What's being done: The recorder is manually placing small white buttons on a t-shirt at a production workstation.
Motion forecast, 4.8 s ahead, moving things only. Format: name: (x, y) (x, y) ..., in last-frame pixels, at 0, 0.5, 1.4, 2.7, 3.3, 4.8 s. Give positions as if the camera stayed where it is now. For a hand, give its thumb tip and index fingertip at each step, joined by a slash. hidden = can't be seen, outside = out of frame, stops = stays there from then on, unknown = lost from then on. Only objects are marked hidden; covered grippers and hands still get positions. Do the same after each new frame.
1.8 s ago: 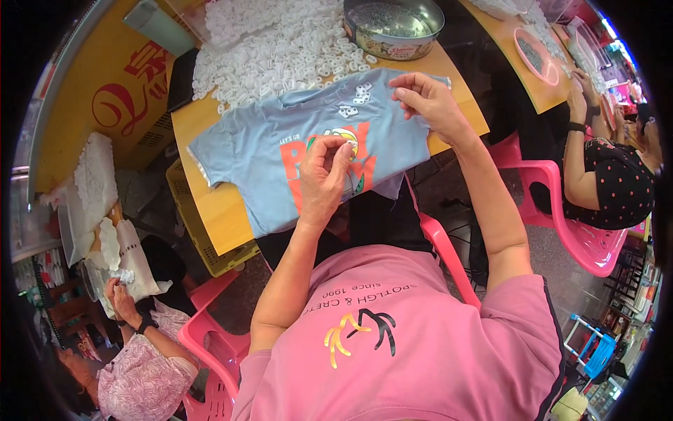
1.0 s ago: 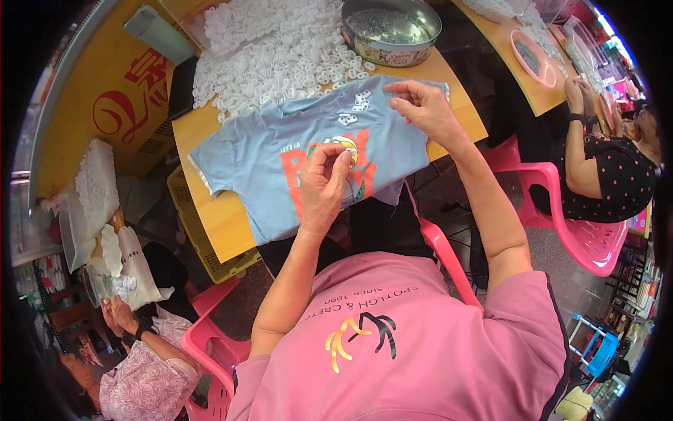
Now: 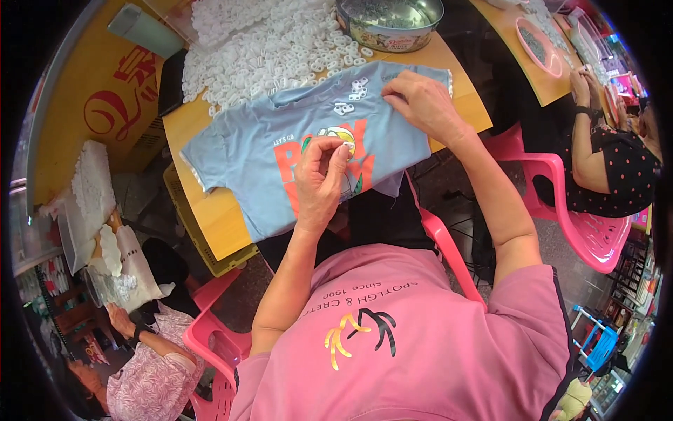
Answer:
small white plastic button piece: (347, 145) (346, 144) (348, 138) (375, 100) (364, 124) (331, 135)
right hand: (391, 97)/(391, 93) (397, 86)/(394, 82) (392, 90)/(386, 85) (401, 94)/(392, 85) (379, 114)/(370, 116) (350, 132)/(349, 123)

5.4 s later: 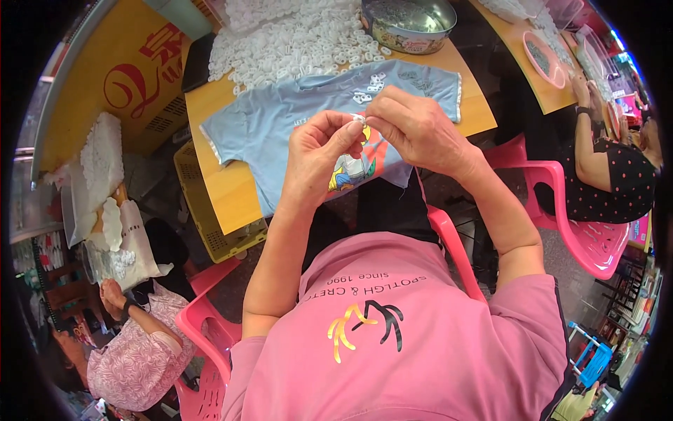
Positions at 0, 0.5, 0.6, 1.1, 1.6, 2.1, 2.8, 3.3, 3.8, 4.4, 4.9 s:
small white plastic button piece: (359, 119) (356, 115) (354, 114) (351, 127) (326, 136) (321, 130) (324, 135) (325, 137) (326, 138) (319, 132) (317, 118)
white plastic button cap: hidden hidden hidden hidden hidden hidden hidden hidden (318, 73) (320, 59) (325, 108)
left hand: (358, 122)/(358, 123) (355, 120)/(355, 120) (352, 118)/(353, 119) (350, 133)/(350, 133) (324, 139)/(325, 140) (317, 132)/(319, 132) (322, 136)/(323, 137) (324, 140)/(324, 138) (323, 142)/(324, 139) (316, 137)/(318, 134) (315, 124)/(316, 117)
right hand: (374, 120)/(377, 114) (367, 120)/(370, 120) (365, 116)/(366, 117) (361, 131)/(368, 130) (349, 132)/(351, 132) (370, 100)/(373, 92) (353, 70)/(358, 64) (334, 61)/(334, 60) (318, 76)/(322, 69) (328, 61)/(325, 66) (336, 104)/(330, 109)

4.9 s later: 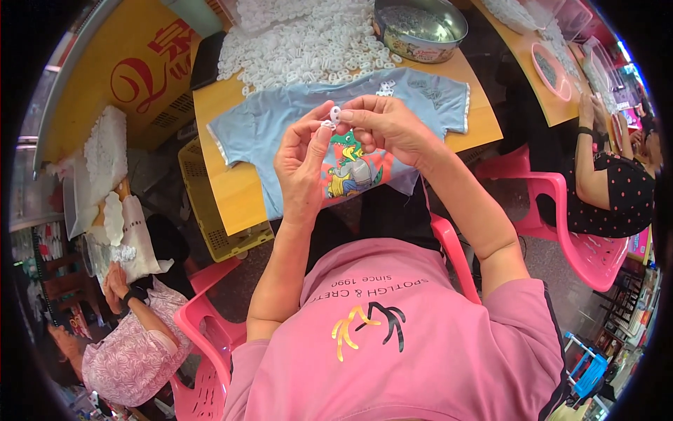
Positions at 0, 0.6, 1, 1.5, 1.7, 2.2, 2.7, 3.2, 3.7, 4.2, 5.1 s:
small white plastic button piece: (327, 124) (316, 127) (318, 125) (326, 123) (324, 122) (326, 120) (326, 120) (326, 121) (326, 120) (308, 157) hidden
white plastic button cap: (335, 114) (328, 120) (326, 123) (337, 109) (337, 109) (335, 110) (332, 112) (330, 116) (329, 116) (308, 150) hidden
left hand: (325, 130)/(327, 123) (314, 133)/(316, 128) (318, 130)/(318, 126) (324, 130)/(324, 125) (324, 130)/(322, 124) (324, 128)/(324, 122) (325, 126)/(325, 122) (324, 127)/(324, 123) (324, 129)/(324, 122) (294, 154)/(327, 141) (181, 196)/(179, 183)
right hand: (347, 110)/(340, 115) (329, 124)/(330, 109) (342, 135)/(343, 129) (351, 112)/(347, 107) (349, 111)/(347, 108) (348, 114)/(348, 109) (341, 117)/(336, 106) (340, 120)/(334, 110) (340, 121)/(333, 112) (324, 148)/(319, 119) (370, 125)/(367, 115)

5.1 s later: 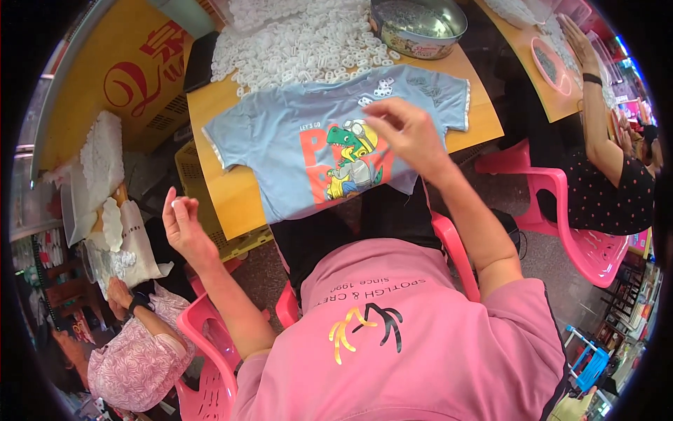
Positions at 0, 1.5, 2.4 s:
small white plastic button piece: (365, 101) hidden (355, 119)
left hand: (178, 203)/(175, 189) (372, 106)/(374, 100) (351, 125)/(351, 111)
right hand: (368, 124)/(365, 114) (400, 124)/(405, 118) (398, 118)/(399, 111)

